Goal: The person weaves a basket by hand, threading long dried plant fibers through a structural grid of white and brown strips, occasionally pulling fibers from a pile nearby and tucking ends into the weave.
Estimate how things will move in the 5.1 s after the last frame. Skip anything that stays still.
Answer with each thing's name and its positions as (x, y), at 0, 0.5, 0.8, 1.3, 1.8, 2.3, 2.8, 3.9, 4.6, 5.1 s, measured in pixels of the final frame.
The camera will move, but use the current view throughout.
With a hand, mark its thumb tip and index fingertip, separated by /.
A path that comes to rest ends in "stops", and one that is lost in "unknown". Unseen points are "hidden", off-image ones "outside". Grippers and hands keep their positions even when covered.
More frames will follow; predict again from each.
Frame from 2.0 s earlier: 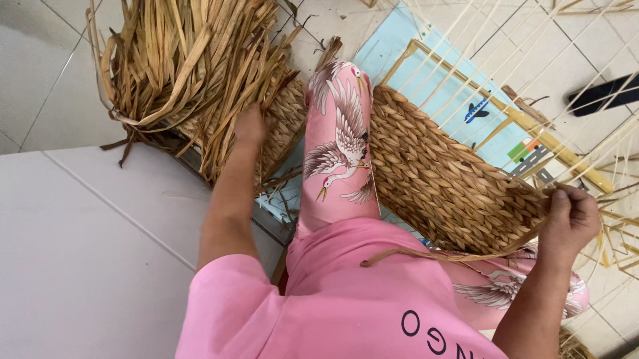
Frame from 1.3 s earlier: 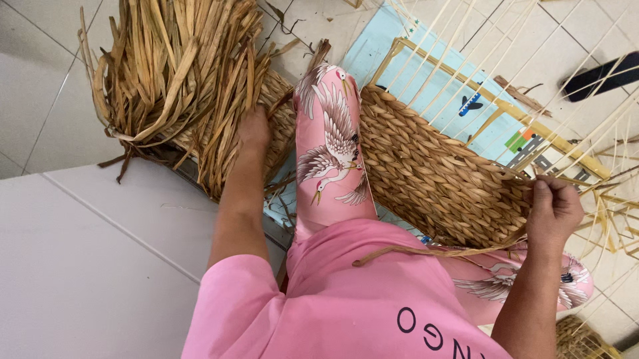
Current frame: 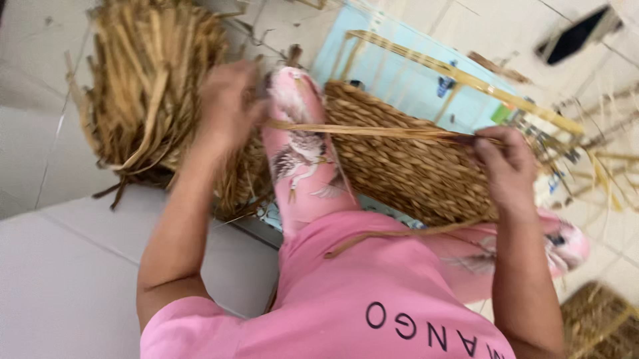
partly woven basket: (409, 160) (415, 146) (411, 150) (406, 148) (406, 159) (409, 156) (409, 154) (406, 149) (417, 160) (414, 152)
long dried fiber strand: (369, 131) (378, 142) (382, 142) (382, 151) (513, 162) (502, 163) (381, 195) (418, 117) (491, 139) (426, 141)
thin dried fiber strand: (409, 232) (415, 229) (444, 225) (462, 225) (472, 164) (483, 99) (519, 75) (501, 156) (477, 153) (559, 112)
left hand: (266, 105)/(256, 64) (515, 160)/(522, 156) (519, 162)/(519, 160) (520, 163)/(525, 160) (496, 157)/(495, 149) (499, 150)/(507, 143) (536, 174)/(543, 161) (489, 179)/(490, 151) (482, 142)/(487, 132) (535, 137)/(529, 136)
right hand: (479, 142)/(480, 137) (535, 169)/(540, 163) (542, 163)/(555, 152) (536, 170)/(540, 167) (534, 161)/(541, 160) (524, 162)/(533, 161) (511, 169)/(515, 158) (520, 150)/(518, 144) (496, 159)/(500, 152) (511, 158)/(520, 154)

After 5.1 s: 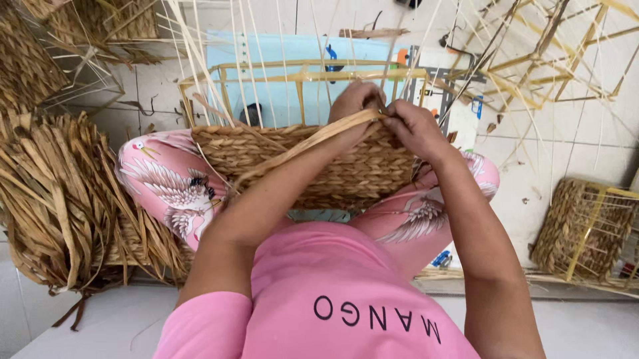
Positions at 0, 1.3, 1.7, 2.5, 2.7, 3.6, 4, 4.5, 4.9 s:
partly woven basket: (305, 158) (311, 163) (313, 161) (308, 160) (307, 161) (314, 162) (316, 164) (313, 157) (311, 164)
long dried fiber strand: (305, 146) (356, 119) (332, 122) (331, 171) (351, 132) (258, 146) (263, 125) (273, 92) (242, 130)
thin dried fiber strand: (387, 65) hidden hidden (297, 65) (290, 77) hidden hidden hidden hidden
left hand: (381, 96)/(379, 97) (348, 119)/(338, 115) (318, 128)/(310, 112) (362, 100)/(361, 101) (370, 132)/(373, 133) (332, 123)/(334, 116) (339, 124)/(345, 120) (348, 94)/(349, 98) (343, 121)/(335, 108)
right hand: (385, 119)/(390, 112) (375, 108)/(379, 96) (363, 127)/(364, 120) (371, 126)/(378, 117) (363, 116)/(368, 111) (363, 116)/(362, 110) (356, 123)/(358, 116) (363, 121)/(365, 114) (357, 129)/(350, 120)

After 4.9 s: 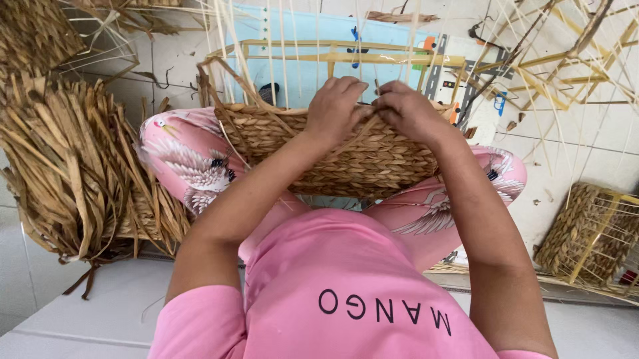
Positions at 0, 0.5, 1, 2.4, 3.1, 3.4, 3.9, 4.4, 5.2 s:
long dried fiber strand: (262, 105) (271, 119) (256, 107) (267, 109) (260, 115) (362, 143) (337, 166) (324, 168) (319, 165)
thin dried fiber strand: hidden hidden hidden (278, 95) (302, 82) (299, 76) (319, 109) (259, 92) (281, 112)
left hand: (369, 105)/(362, 90) (353, 109)/(355, 101) (329, 115)/(328, 100) (340, 126)/(342, 109) (335, 120)/(338, 115) (353, 174)/(353, 163) (347, 82)/(348, 89) (329, 104)/(327, 79) (223, 118)/(193, 103)
right hand: (381, 115)/(374, 105) (382, 96)/(379, 92) (363, 111)/(366, 107) (367, 97)/(366, 91) (353, 105)/(359, 104) (358, 101)/(364, 100) (365, 113)/(367, 108) (352, 118)/(352, 114) (367, 77)/(373, 81)

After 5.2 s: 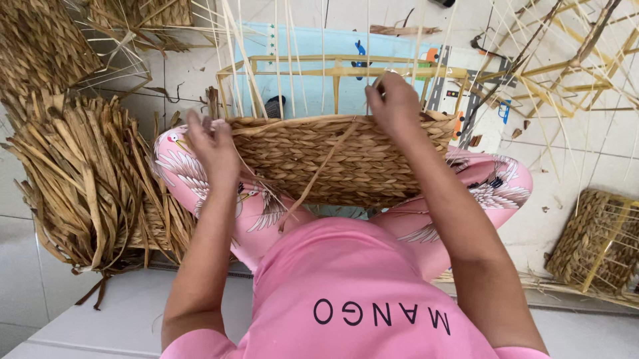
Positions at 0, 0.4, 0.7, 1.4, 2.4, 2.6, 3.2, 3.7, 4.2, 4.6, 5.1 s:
partly woven basket: (334, 155) (336, 151) (341, 155) (339, 154) (346, 149) (351, 154) (352, 150) (340, 154) (344, 152) stops
long dried fiber strand: (318, 175) (316, 174) (313, 177) (288, 85) (345, 81) (342, 85) (320, 131) (288, 142) stops
thin dried fiber strand: (280, 123) (260, 118) hidden hidden (332, 138) (335, 133) (328, 145) (321, 151) (320, 150) (326, 145) (327, 145)
left hand: (223, 129)/(194, 115) (328, 109)/(333, 104) (332, 122)/(331, 118) (339, 120)/(337, 119) (324, 116)/(323, 114) (335, 111)/(324, 107) (298, 138)/(300, 134) (105, 206)/(102, 201) (159, 208)/(154, 209) (136, 220)/(128, 222) (138, 202)/(139, 201)
right hand: (364, 88)/(370, 91) (356, 111)/(361, 100) (354, 107)/(359, 104) (341, 109)/(344, 105) (343, 101)/(346, 95) (344, 98)/(347, 92) (351, 100)/(354, 98) (349, 106)/(354, 106) (347, 113)/(354, 107) (354, 106)/(360, 103) (358, 107)/(362, 105)

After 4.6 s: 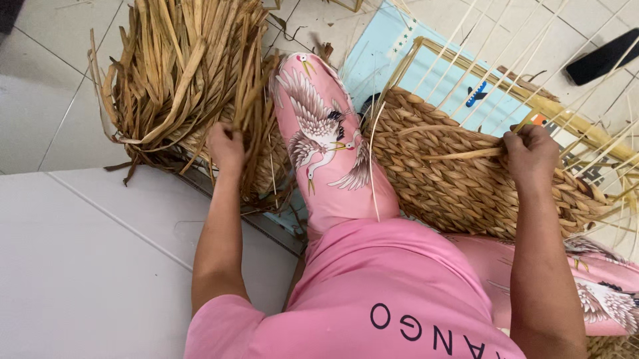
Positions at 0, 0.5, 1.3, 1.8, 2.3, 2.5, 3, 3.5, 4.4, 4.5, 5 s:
partly woven basket: (479, 168) (479, 166) (480, 167) (484, 178) (484, 178) (484, 178) (484, 178) (476, 186) stops
flat dried fiber strip: hidden hidden (270, 98) (257, 47) (431, 153) (442, 158) (417, 150) (408, 146) (399, 144) (392, 150) (394, 155)
left hand: (236, 131)/(229, 129) (247, 116)/(245, 116) (269, 128)/(260, 126) (253, 92)/(252, 90) (387, 175)/(385, 169) (403, 171)/(401, 162) (510, 168)/(515, 159) (493, 142)/(491, 140) (484, 142)/(484, 140) (468, 137)/(483, 128) (462, 156)/(474, 147)
right hand: (509, 134)/(512, 135) (513, 137)/(515, 137) (512, 136)/(514, 137) (532, 128)/(538, 122) (485, 150)/(483, 134) (507, 158)/(506, 148) (523, 164)/(525, 162) (494, 174)/(499, 159) (501, 150)/(502, 146) (502, 155)/(503, 150) (510, 151)/(505, 144)

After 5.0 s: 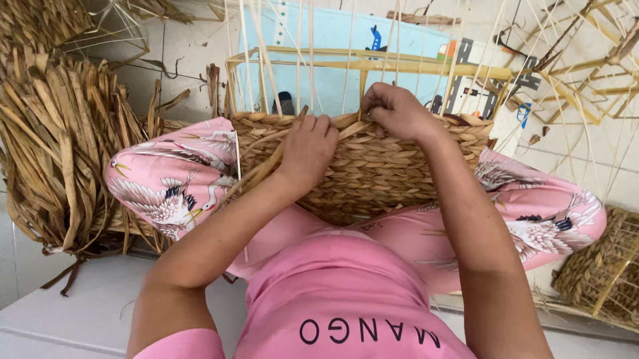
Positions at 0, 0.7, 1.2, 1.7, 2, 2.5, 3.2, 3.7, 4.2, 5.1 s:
flat dried fiber strip: (262, 172) (267, 177) (338, 180) (305, 221) (288, 93) (330, 122) (327, 117) (309, 172) (329, 161) (325, 127)
left hand: (326, 144)/(331, 131) (311, 135)/(323, 137) (368, 143)/(353, 129) (316, 122)/(321, 91) (282, 77)/(237, 48) (310, 126)/(311, 123) (313, 116)/(309, 109) (330, 121)/(330, 109) (322, 147)/(336, 144) (308, 128)/(311, 120)
right hand: (372, 117)/(366, 112) (352, 118)/(353, 115) (362, 115)/(363, 109) (345, 114)/(353, 108) (353, 120)/(350, 114) (351, 108)/(353, 107) (345, 109)/(353, 102) (348, 116)/(351, 113) (327, 117)/(337, 110) (335, 111)/(333, 108)

